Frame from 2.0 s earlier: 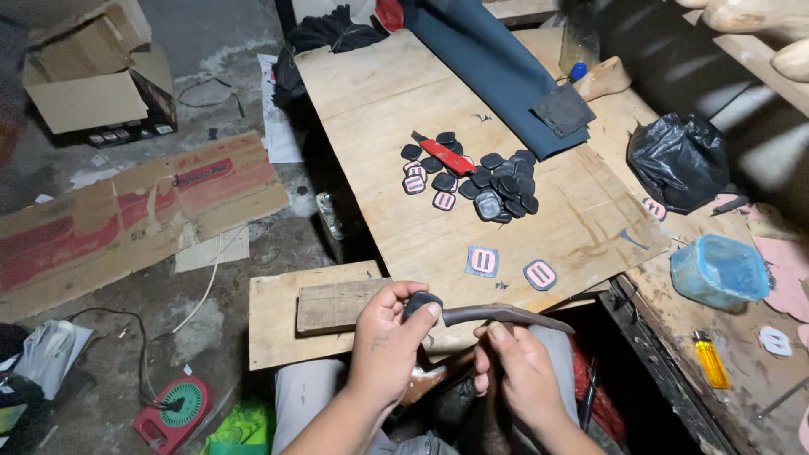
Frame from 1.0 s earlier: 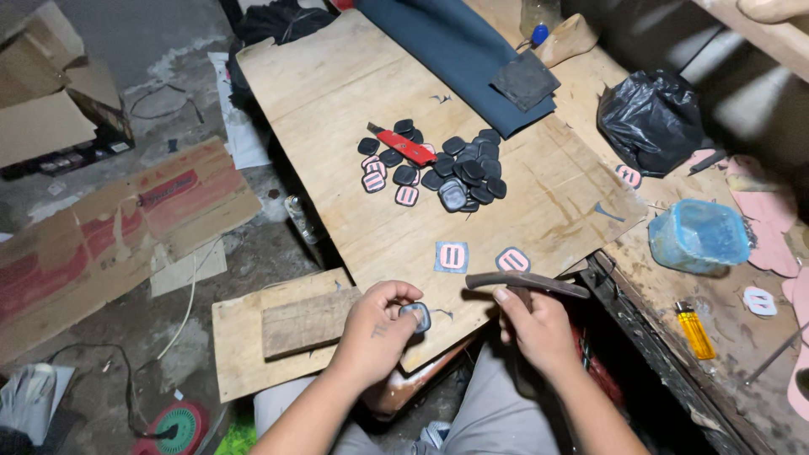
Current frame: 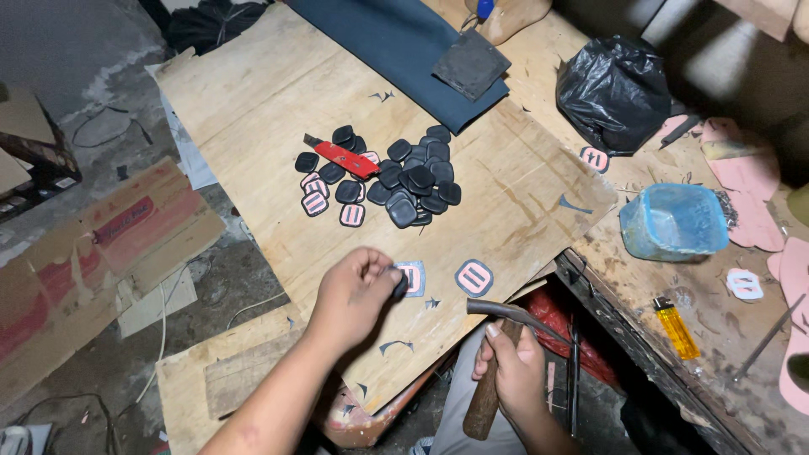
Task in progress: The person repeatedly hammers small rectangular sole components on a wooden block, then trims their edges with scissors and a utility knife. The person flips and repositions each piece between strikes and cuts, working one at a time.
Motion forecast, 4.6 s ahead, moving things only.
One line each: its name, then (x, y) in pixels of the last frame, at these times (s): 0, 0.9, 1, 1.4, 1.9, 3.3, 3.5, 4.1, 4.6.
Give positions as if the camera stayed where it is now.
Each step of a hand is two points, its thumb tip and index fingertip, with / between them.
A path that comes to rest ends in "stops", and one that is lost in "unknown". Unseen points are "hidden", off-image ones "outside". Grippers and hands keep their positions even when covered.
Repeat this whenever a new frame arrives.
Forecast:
wooden-handled cobbler hammer: (499, 354) (459, 380) (426, 350) (393, 341) (412, 357) (385, 317) (334, 298) (136, 324) (159, 324)
black rounded sole piece: (399, 286) (427, 194) stops
pink and black rounded sole piece: (474, 278) (372, 315) (329, 335) (324, 382) (351, 410) (198, 390) (187, 389) (210, 369) (210, 372)
left hand: (399, 275)/(390, 270) (372, 332)/(371, 317) (336, 345)/(339, 334) (324, 395)/(333, 385) (352, 428)/(360, 411) (185, 398)/(187, 383) (176, 390)/(180, 378) (197, 367)/(195, 358) (196, 371)/(198, 364)
right hand: (494, 328)/(493, 339) (442, 383)/(455, 346) (427, 375)/(433, 331) (392, 364)/(396, 323) (374, 411)/(376, 406) (363, 342)/(371, 306) (319, 332)/(324, 317) (163, 363)/(170, 329) (187, 367)/(199, 337)

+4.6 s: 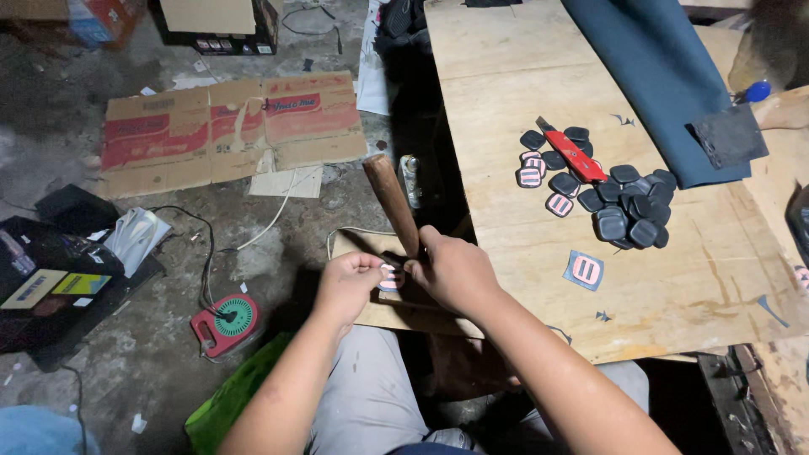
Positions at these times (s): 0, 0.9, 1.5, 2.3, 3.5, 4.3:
wooden-handled cobbler hammer: (402, 221) (401, 217) (404, 225) (406, 227) hidden (428, 228)
left hand: (384, 271)/(385, 267) (389, 271)/(389, 267) (389, 271)/(385, 269) (389, 271)/(385, 273) (424, 274)/(414, 273) (394, 268)/(392, 263)
right hand: (411, 266)/(431, 249) (416, 261)/(427, 240) (420, 270)/(435, 251) (422, 272)/(436, 253) (408, 284)/(415, 261) (428, 273)/(444, 253)

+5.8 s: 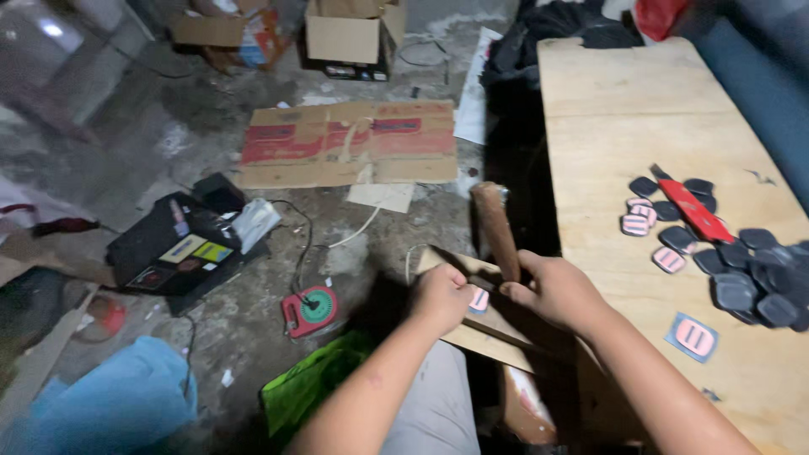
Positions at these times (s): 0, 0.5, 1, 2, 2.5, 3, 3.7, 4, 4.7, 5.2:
right hand: (508, 292)/(516, 271) (504, 289)/(517, 269) (508, 296)/(526, 279) (509, 300)/(524, 283) stops

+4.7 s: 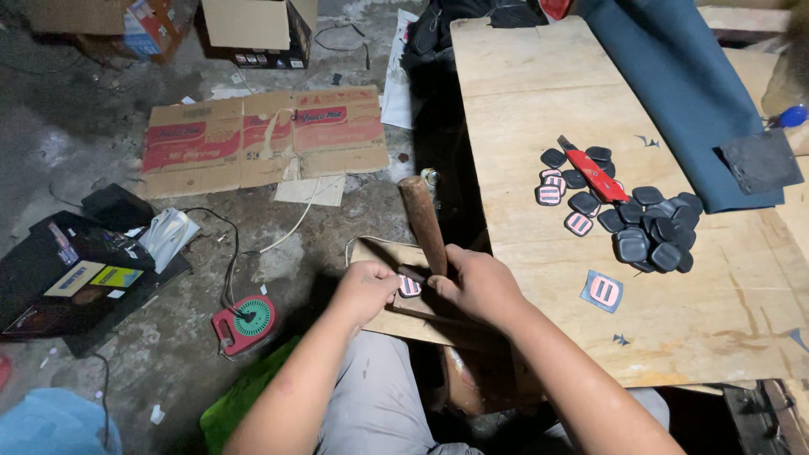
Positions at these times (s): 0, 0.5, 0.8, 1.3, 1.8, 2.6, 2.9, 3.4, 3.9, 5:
wooden-handled cobbler hammer: (430, 236) (422, 232) (426, 232) (434, 238) (416, 241) (425, 235) (414, 233) (460, 231) (500, 319) (471, 298)
pink and black rounded sole piece: (408, 286) (406, 286) (409, 289) (408, 290) (407, 291) (408, 291) (407, 291) (407, 291) (414, 294) (424, 300)
left hand: (400, 278)/(398, 280) (403, 280)/(401, 279) (399, 280)/(399, 278) (398, 284)/(393, 284) (398, 276)/(394, 278) (403, 294)/(400, 285) (400, 294)/(398, 286) (404, 294)/(397, 281) (408, 298)/(406, 287) (428, 302)/(392, 277)
right hand: (432, 284)/(445, 265) (428, 279)/(441, 262) (429, 279)/(438, 258) (432, 287)/(445, 268) (432, 285)/(441, 265) (436, 282)/(444, 259) (429, 279)/(432, 262) (459, 278)/(457, 266) (523, 322)/(500, 295) (456, 313)/(460, 281)

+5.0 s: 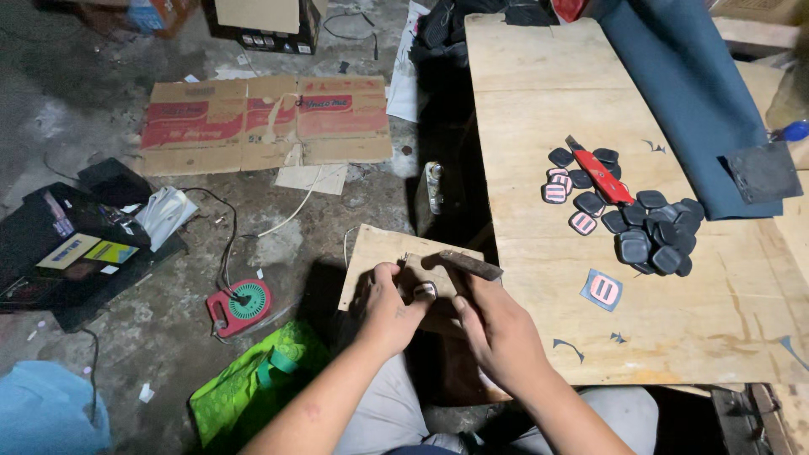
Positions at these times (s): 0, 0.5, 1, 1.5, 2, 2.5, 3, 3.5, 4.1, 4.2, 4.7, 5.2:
wooden-handled cobbler hammer: (474, 291) (520, 314) (508, 316) (509, 324) (511, 328) (531, 331) (528, 336) (529, 323) (542, 352) (554, 346) (513, 331) (506, 308)
pink and black rounded sole piece: (425, 292) (439, 300) (468, 307) (468, 307) (472, 309) (473, 307) (474, 303) (475, 295) (457, 301) (453, 301) (428, 291) (419, 288)
left hand: (429, 294)/(394, 267) (439, 322)/(439, 301) (463, 330)/(463, 313) (475, 321)/(468, 305) (470, 329)/(473, 305) (481, 325)/(470, 309) (477, 324)/(472, 314) (472, 314)/(470, 304) (462, 306)/(466, 303) (460, 306)/(463, 304) (434, 299)/(430, 291) (419, 288)/(407, 281)
right hand: (458, 305)/(464, 274) (509, 340)/(518, 297) (505, 345)/(517, 302) (512, 352)/(526, 312) (509, 350)/(523, 312) (515, 352)/(528, 317) (514, 358)/(530, 317) (517, 320)/(525, 295) (548, 343)/(531, 326) (548, 340)/(534, 327) (508, 337)/(501, 322) (488, 305)/(495, 282)

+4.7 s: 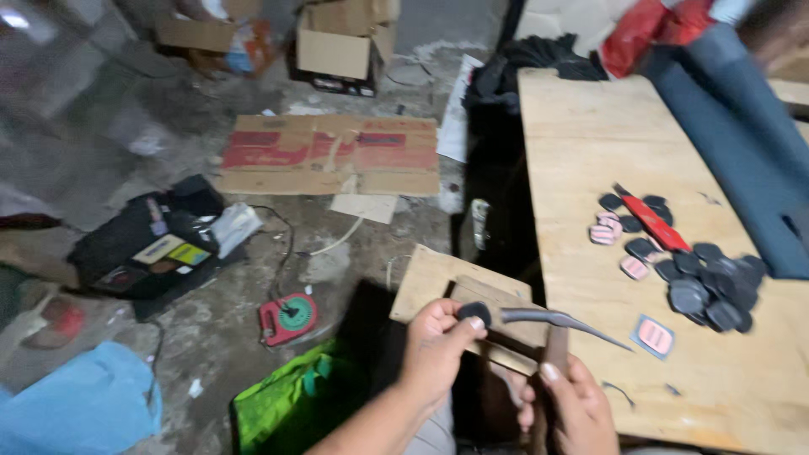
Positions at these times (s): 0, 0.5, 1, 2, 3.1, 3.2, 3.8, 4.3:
wooden-handled cobbler hammer: (554, 364) (548, 342) (515, 305) hidden (567, 360) stops
pink and black rounded sole piece: (473, 315) (458, 312) hidden hidden (498, 407) (518, 403) (609, 414) (739, 321)
red-handled scissors: hidden hidden hidden hidden (743, 403) (773, 414) outside outside
left hand: (478, 322)/(475, 315) (465, 311)/(453, 303) (397, 324)/(393, 317) (371, 325)/(367, 316) (485, 400)/(488, 381) (497, 403)/(497, 375) (555, 413)/(565, 406) (533, 412)/(545, 384)
right hand: (549, 370)/(541, 355) (529, 337)/(537, 317) (506, 277)/(509, 249) outside (716, 425)/(701, 421) (733, 432)/(717, 430) (656, 422)/(651, 417) (676, 322)/(688, 315)

